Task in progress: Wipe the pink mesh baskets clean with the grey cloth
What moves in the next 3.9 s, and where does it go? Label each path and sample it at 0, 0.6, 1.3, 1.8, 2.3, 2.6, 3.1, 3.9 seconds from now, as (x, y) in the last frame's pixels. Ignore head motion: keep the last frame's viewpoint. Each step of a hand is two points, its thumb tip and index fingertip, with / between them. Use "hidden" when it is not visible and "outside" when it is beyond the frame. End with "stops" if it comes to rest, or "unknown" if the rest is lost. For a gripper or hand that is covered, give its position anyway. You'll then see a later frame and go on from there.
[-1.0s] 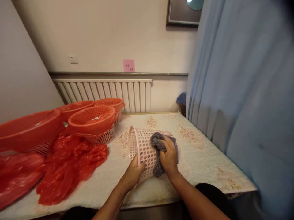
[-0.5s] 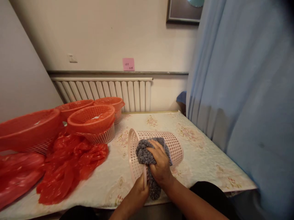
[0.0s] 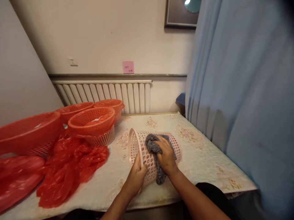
pink mesh basket: (153, 155) (151, 152) (148, 159) stops
grey cloth: (159, 153) (167, 150) (144, 178) (145, 164) (172, 157) (168, 166) (143, 163) (168, 154)
left hand: (149, 163)/(146, 146) (144, 160)/(142, 147) (142, 184)/(149, 172) (142, 177)/(145, 163) (143, 178)/(147, 167) (142, 178)/(147, 168) (142, 182)/(147, 171) (140, 166)/(142, 156)
right hand: (161, 152)/(154, 142) (168, 149)/(164, 140) (149, 183)/(142, 169) (148, 162)/(140, 150) (175, 155)/(171, 145) (172, 167)/(170, 156) (146, 163)/(138, 150) (169, 152)/(160, 143)

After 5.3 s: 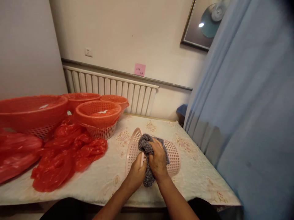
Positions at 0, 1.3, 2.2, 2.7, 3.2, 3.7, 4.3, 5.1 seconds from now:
grey cloth: (151, 154) (150, 157) (174, 161) (149, 168) (151, 157) (164, 157) (161, 166) (151, 157)
left hand: (147, 160)/(147, 150) (143, 169)/(145, 159) (145, 163)/(148, 155) (143, 171)/(148, 168) (145, 175)/(149, 165) (147, 163)/(148, 154) (147, 163)/(149, 155) (147, 169)/(149, 158)
right hand: (154, 154)/(146, 142) (152, 157)/(146, 145) (179, 161)/(176, 151) (153, 172)/(148, 159) (153, 155)/(147, 144) (166, 156)/(160, 144) (165, 170)/(162, 158) (153, 155)/(147, 144)

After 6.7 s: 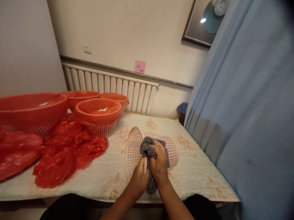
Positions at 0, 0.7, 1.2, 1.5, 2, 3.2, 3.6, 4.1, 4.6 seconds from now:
grey cloth: (152, 158) (172, 158) (150, 163) (154, 153) (170, 149) (160, 151) (169, 149) (154, 157) (160, 154)
left hand: (148, 167)/(150, 156) (149, 166)/(148, 154) (147, 167)/(151, 164) (148, 165)/(147, 155) (146, 164)/(144, 155) (151, 158)/(150, 149) (148, 159)/(147, 149) (149, 164)/(149, 159) (155, 172)/(154, 162)
right hand: (154, 157)/(148, 146) (176, 157)/(174, 147) (154, 169)/(148, 154) (156, 155)/(149, 143) (174, 147)/(172, 139) (162, 151)/(156, 141) (173, 146)/(171, 139) (157, 162)/(151, 151) (161, 157)/(156, 145)

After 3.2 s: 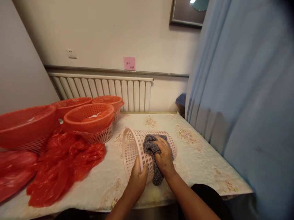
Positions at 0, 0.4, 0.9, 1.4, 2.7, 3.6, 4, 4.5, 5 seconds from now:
grey cloth: (156, 153) (168, 148) (149, 162) (156, 157) (151, 161) (169, 148) (150, 163) (159, 155) (159, 155)
left hand: (146, 162)/(145, 152) (144, 164)/(142, 152) (145, 169)/(146, 163) (152, 177)/(151, 165) (149, 183)/(149, 172) (144, 165)/(141, 152) (148, 175)/(148, 168) (149, 175)/(149, 164) (148, 173)/(147, 164)
right hand: (159, 153)/(151, 143) (172, 144)/(170, 136) (153, 166)/(145, 155) (158, 159)/(150, 147) (153, 164)/(144, 153) (172, 145)/(170, 137) (152, 168)/(144, 156) (161, 155)/(154, 144) (161, 156)/(154, 144)

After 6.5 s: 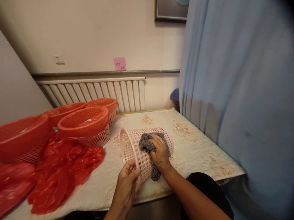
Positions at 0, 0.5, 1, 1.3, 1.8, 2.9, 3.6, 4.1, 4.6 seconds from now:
grey cloth: (153, 151) (153, 151) (144, 159) (152, 152) (157, 150) (155, 150) (165, 144) (165, 144) (158, 148)
left hand: (142, 167)/(140, 161) (147, 164)/(147, 155) (145, 175)/(145, 165) (146, 182)/(151, 170) (143, 175)/(149, 164) (143, 168)/(144, 155) (141, 168)/(145, 156) (142, 168)/(146, 159) (143, 166)/(146, 158)
right hand: (155, 151)/(147, 141) (155, 153)/(147, 142) (146, 167)/(136, 157) (153, 151)/(145, 142) (158, 148)/(153, 139) (156, 147)/(149, 139) (165, 140)/(162, 132) (165, 140)/(162, 133) (159, 147)/(155, 138)

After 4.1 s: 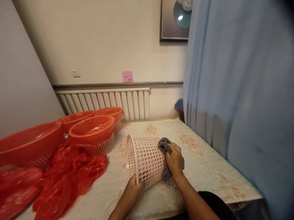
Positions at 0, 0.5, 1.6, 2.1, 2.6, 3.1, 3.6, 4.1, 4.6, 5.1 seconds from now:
grey cloth: (169, 156) (162, 160) (150, 169) (169, 156) (148, 173) (150, 170) (172, 155) (147, 172) (151, 169) (174, 154)
left hand: (146, 181)/(149, 171) (147, 179)/(149, 170) (148, 180)/(150, 172) (147, 179)/(149, 168) (149, 186)/(152, 181) (149, 183)/(152, 175) (147, 181)/(150, 168) (147, 186)/(152, 176) (150, 179)/(151, 170) (147, 178)/(149, 164)
right hand: (169, 152)/(166, 144) (163, 159)/(159, 149) (152, 172)/(143, 161) (171, 151)/(169, 143) (150, 180)/(140, 167) (152, 172)/(143, 161) (173, 150)/(170, 143) (149, 178)/(139, 165) (153, 172)/(143, 159) (177, 149)/(174, 142)

